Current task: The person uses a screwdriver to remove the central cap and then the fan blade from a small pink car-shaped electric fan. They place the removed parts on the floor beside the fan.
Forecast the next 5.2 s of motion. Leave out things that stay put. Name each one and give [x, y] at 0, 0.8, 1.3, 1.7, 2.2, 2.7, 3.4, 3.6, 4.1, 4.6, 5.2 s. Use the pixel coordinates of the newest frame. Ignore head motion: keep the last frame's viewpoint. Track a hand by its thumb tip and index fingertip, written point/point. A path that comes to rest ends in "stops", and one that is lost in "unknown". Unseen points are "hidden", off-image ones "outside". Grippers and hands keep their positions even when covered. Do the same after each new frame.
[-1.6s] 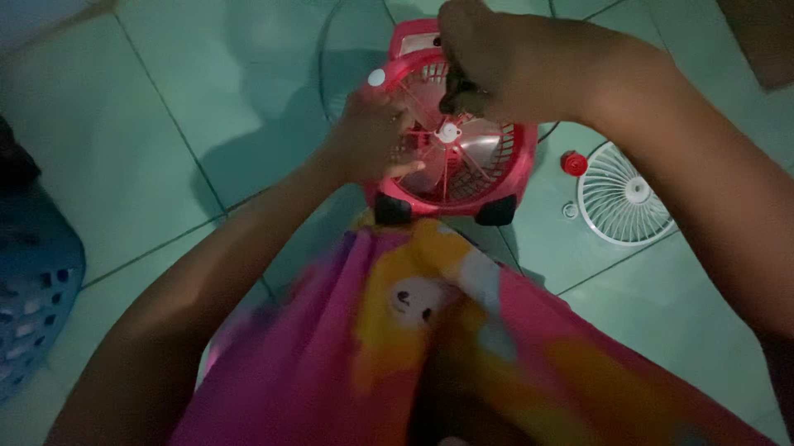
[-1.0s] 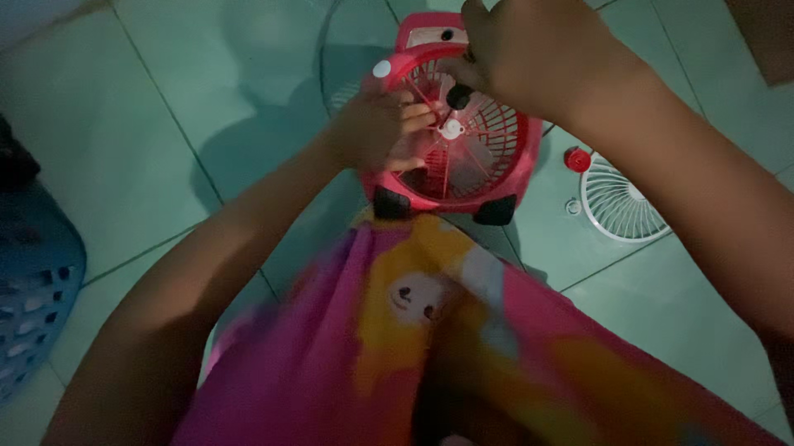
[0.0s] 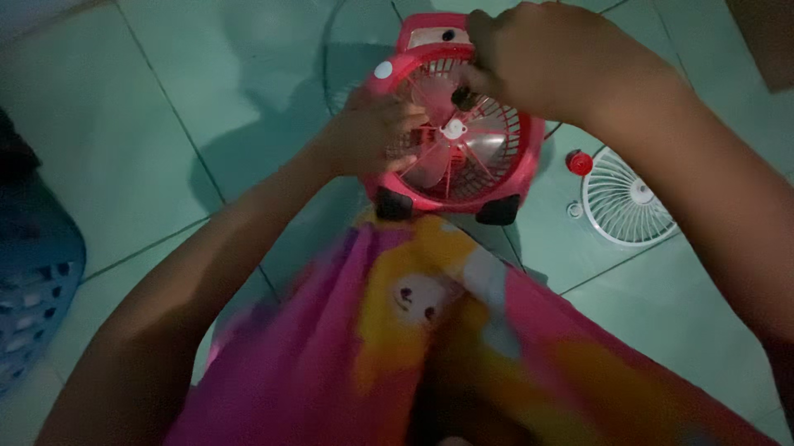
left hand: [414, 162]/[426, 117] [424, 163]/[397, 132] [419, 167]/[400, 135] [427, 166]/[426, 115] [419, 167]/[398, 119] [421, 161]/[419, 126] [426, 146]/[415, 117] [422, 164]/[407, 108] [412, 172]/[411, 150] [411, 174]/[399, 160] [415, 171]/[400, 160]
right hand: [463, 75]/[494, 42] [482, 110]/[495, 29] [481, 106]/[499, 51] [455, 82]/[479, 41] [464, 88]/[498, 64] [477, 116]/[495, 50] [465, 67]/[489, 49] [493, 146]/[488, 50] [480, 64]/[514, 64] [509, 106]/[490, 50] [467, 100]/[473, 28]

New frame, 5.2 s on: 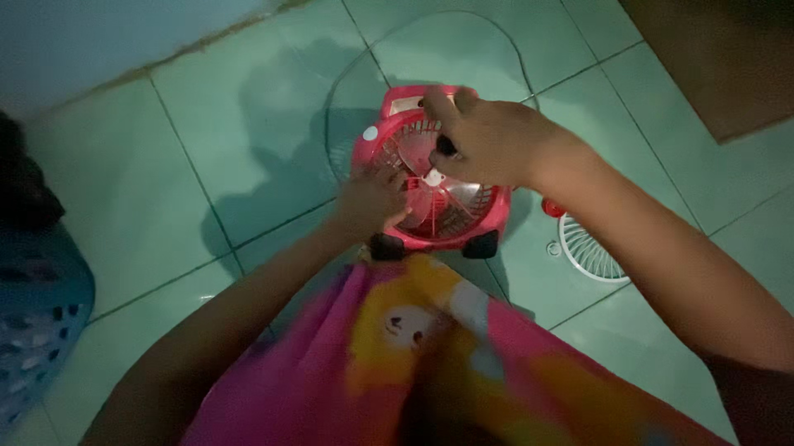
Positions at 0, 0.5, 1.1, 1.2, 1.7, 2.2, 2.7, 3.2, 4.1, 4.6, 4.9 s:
black and yellow screwdriver: [447, 144] [448, 149] [442, 154] [447, 153] [442, 161] [442, 155] [437, 160] [450, 145] [504, 120] [557, 186] [521, 207]
left hand: [405, 215]/[391, 205] [408, 211]/[401, 177] [406, 210]/[395, 174] [406, 209]/[395, 177] [405, 214]/[393, 178] [406, 214]/[396, 181] [403, 215]/[399, 192] [403, 215]/[405, 192] [402, 212]/[392, 176] [403, 208]/[392, 168] [404, 208]/[398, 173]
right hand: [442, 157]/[445, 100] [437, 121]/[471, 120] [448, 145]/[457, 137] [452, 165]/[458, 118] [440, 150]/[454, 141] [446, 164]/[449, 125] [467, 158]/[444, 127] [448, 167]/[461, 122] [501, 140]/[547, 118] [548, 199]/[554, 201] [515, 207]/[530, 208]

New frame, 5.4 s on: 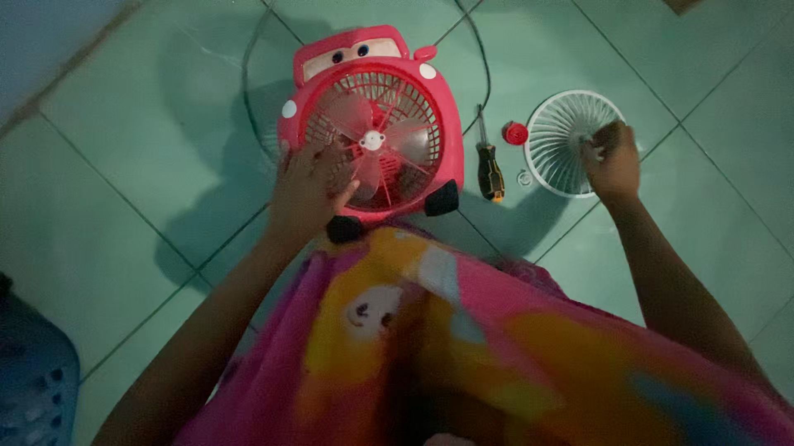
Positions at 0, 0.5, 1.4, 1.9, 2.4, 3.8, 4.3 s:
round white fan grille: [574, 142] [574, 142] [574, 142] [587, 146] [579, 150] [351, 139] [348, 134]
small white plastic nut: [583, 142] [581, 142] [536, 98] [521, 97] stops
left hand: [356, 185]/[335, 145] [353, 190]/[334, 152] [358, 190]/[341, 149] [359, 185]/[336, 146] [352, 190]/[333, 155] [322, 147]/[301, 128] [360, 186]/[364, 137]
right hand: [586, 144]/[599, 136] [576, 154]/[585, 145] [534, 108]/[547, 89] [559, 190]/[595, 155] [553, 203]/[586, 149] [390, 182]/[366, 139] [415, 156]/[401, 118]

